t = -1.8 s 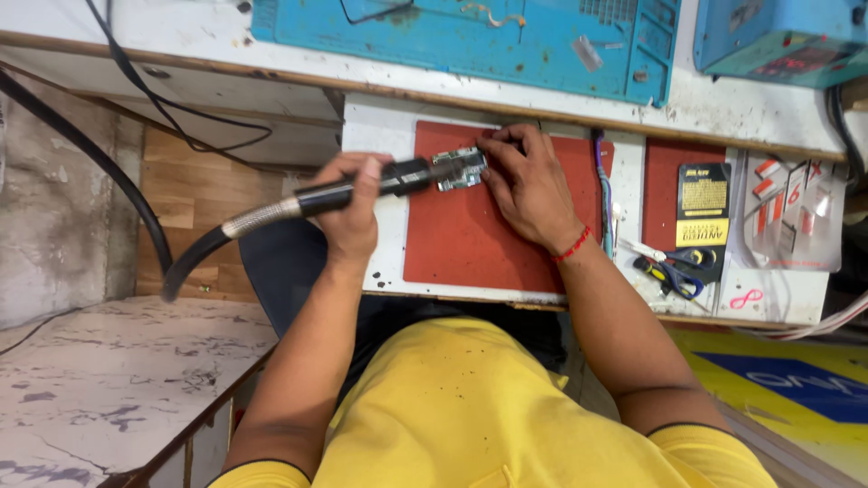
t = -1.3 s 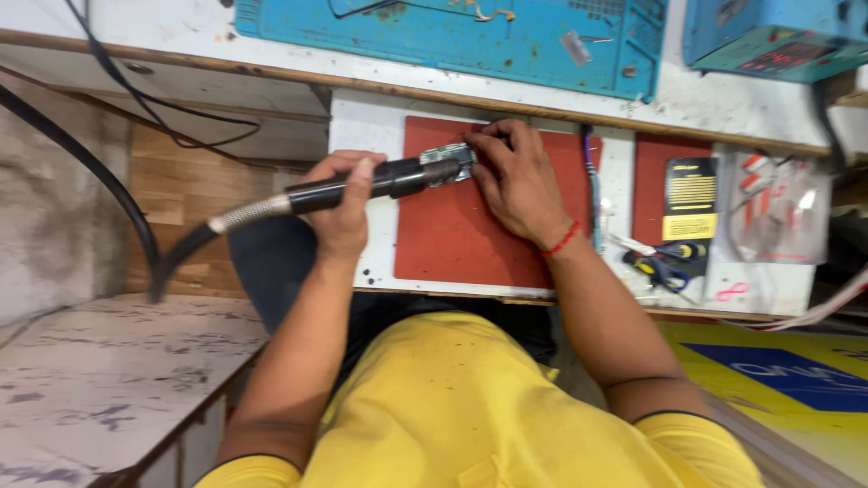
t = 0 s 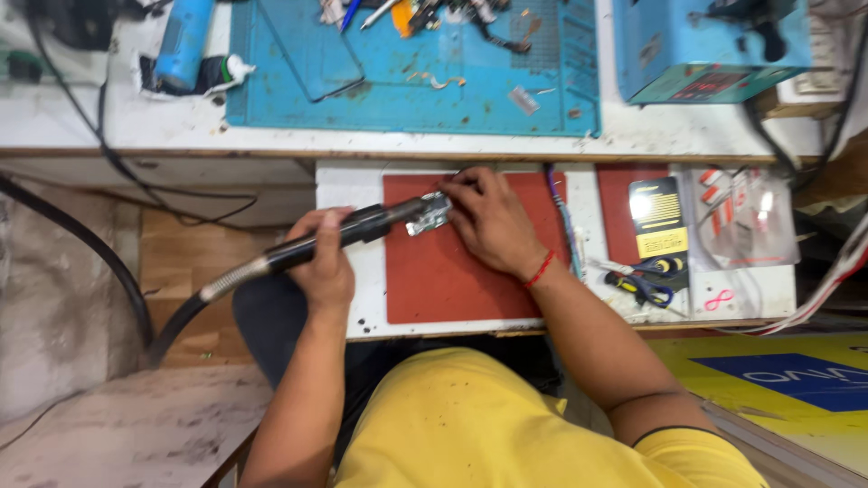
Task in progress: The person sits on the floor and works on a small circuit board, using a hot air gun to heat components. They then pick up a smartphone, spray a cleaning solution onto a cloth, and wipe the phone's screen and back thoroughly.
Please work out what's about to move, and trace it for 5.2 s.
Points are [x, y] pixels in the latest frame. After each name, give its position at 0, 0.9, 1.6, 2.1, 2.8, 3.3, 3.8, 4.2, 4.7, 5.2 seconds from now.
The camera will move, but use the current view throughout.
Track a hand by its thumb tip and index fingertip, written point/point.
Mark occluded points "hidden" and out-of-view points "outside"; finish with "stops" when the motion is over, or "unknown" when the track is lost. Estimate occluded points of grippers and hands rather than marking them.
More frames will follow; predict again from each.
black hot air gun with hose: [330, 236] [324, 243] [326, 242] [327, 248] [325, 248] [318, 245] [319, 241] [323, 248] [319, 254] [322, 266]
left hand: [330, 220]/[339, 223] [331, 222]/[340, 225] [335, 223]/[344, 227] [339, 226]/[348, 233] [337, 224]/[347, 228] [326, 220]/[335, 222] [325, 218]/[335, 222] [330, 224]/[340, 228] [324, 232]/[329, 237] [331, 244]/[337, 247]

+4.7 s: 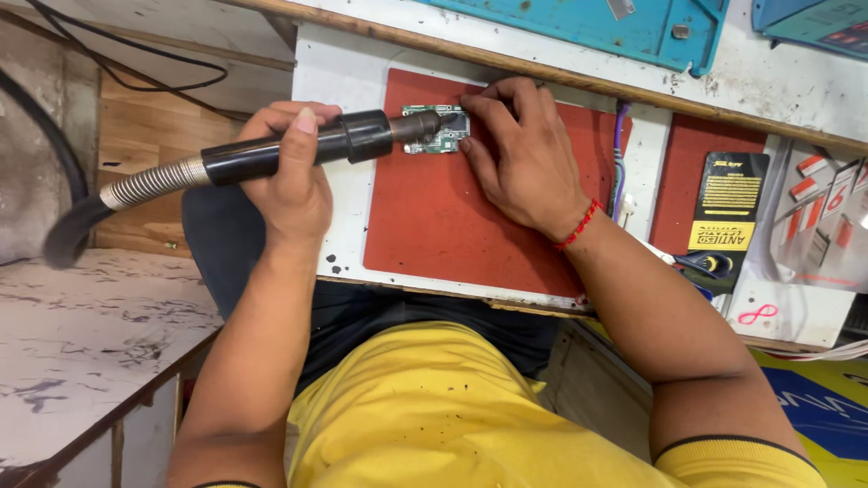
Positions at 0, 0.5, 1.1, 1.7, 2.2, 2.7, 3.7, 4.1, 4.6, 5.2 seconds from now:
black hot air gun with hose: [292, 149] [293, 167] [289, 173] [296, 160] [293, 168] [294, 170] [276, 170] [279, 169] [270, 171] [295, 177]
left hand: [303, 120]/[309, 130] [309, 140]/[318, 147] [304, 142]/[316, 151] [294, 136]/[302, 143] [308, 137]/[317, 144] [312, 139]/[321, 148] [288, 134]/[302, 141] [293, 134]/[307, 144] [277, 141]/[289, 142] [304, 142]/[314, 150]

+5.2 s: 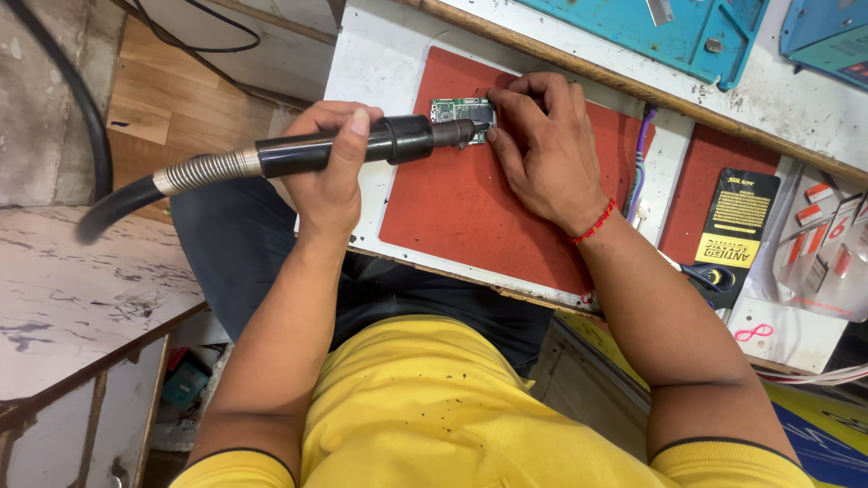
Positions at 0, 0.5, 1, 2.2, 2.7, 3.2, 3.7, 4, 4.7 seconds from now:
black hot air gun with hose: [336, 149] [328, 143] [381, 178] hidden hidden hidden hidden hidden hidden
dark blue smartphone: hidden hidden hidden hidden hidden hidden [472, 178] [464, 193] [490, 201]
left hand: [352, 115]/[357, 125] [349, 114]/[356, 119] [409, 176]/[402, 147] unknown
right hand: [494, 133]/[495, 96] [499, 134]/[498, 97] [455, 181]/[449, 131] outside unknown

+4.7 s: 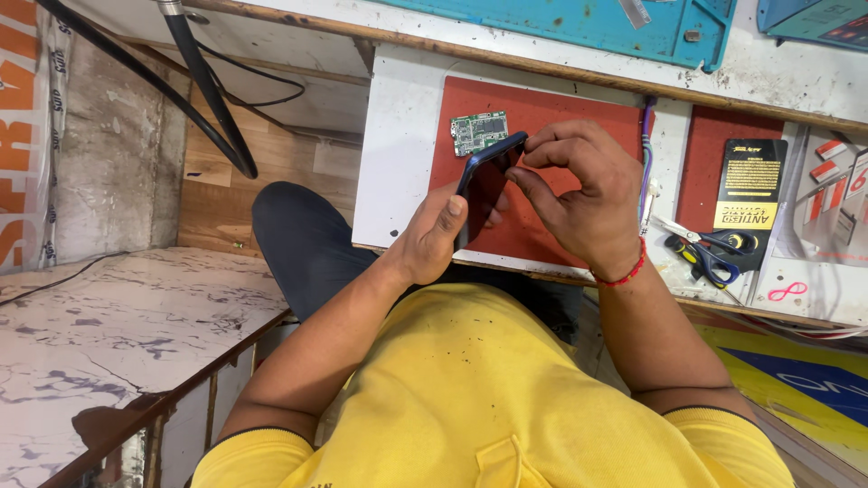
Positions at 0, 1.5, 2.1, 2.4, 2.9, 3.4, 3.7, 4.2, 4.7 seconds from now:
dark blue smartphone: [488, 187] [494, 184] [497, 182] [500, 182] [502, 187] [496, 183] [496, 184] [475, 185] [422, 158]
clear screen protector: hidden hidden hidden hidden hidden [508, 180] [509, 180] [478, 213] outside
left hand: [452, 201]/[505, 195] [456, 200]/[508, 196] [462, 201]/[509, 201] [469, 210]/[507, 204] [474, 219]/[512, 195] [465, 213]/[507, 201] [458, 206]/[507, 187] [429, 175]/[497, 182] [385, 159]/[438, 128]
right hand: [513, 172]/[534, 162] [523, 165]/[552, 138] [526, 164]/[558, 147] [529, 169]/[563, 148] [540, 167]/[550, 153] [530, 158]/[542, 151] [537, 156]/[542, 152] [525, 200]/[531, 187] [715, 35]/[738, 0]

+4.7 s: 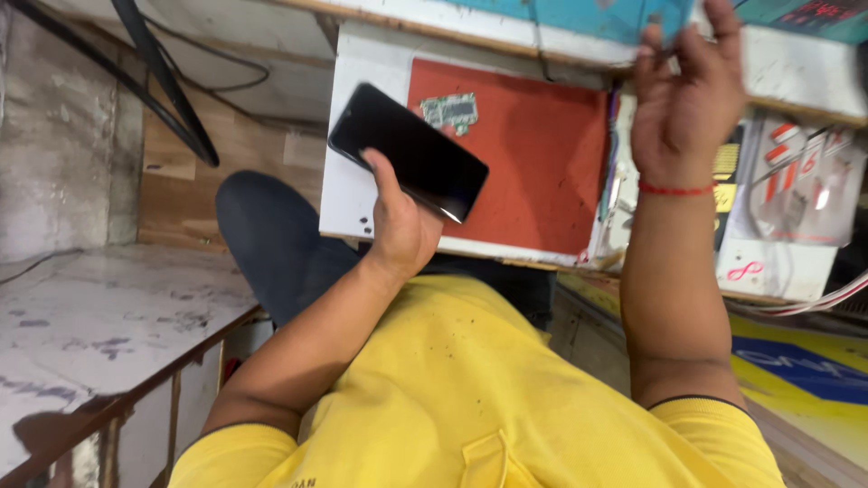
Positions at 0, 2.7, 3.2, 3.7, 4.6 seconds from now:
dark blue smartphone: [410, 152] [477, 201] stops
right hand: [698, 30]/outside [508, 267]/[522, 254] [498, 268]/[513, 255] [498, 256]/[511, 242] [514, 121]/[502, 105]

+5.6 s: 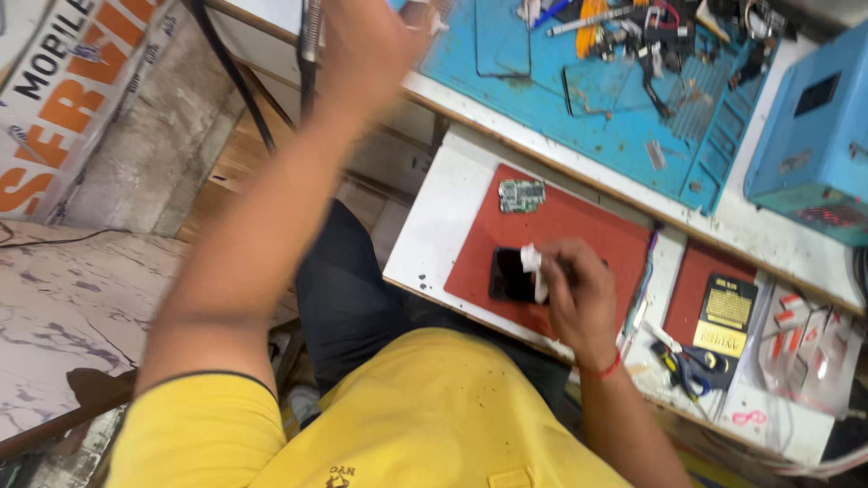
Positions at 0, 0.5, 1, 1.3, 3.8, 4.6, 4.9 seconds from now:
white cloth: [534, 268] [548, 295] [653, 103] outside [511, 251] [510, 265] [506, 258]
yellow spray can: hidden hidden [529, 67] [564, 46] hidden hidden hidden
right hand: [551, 261]/[544, 257] [559, 292]/[554, 285] [660, 105]/[656, 99] outside [547, 272]/[543, 256] [514, 266]/[510, 255] [518, 262]/[510, 247]

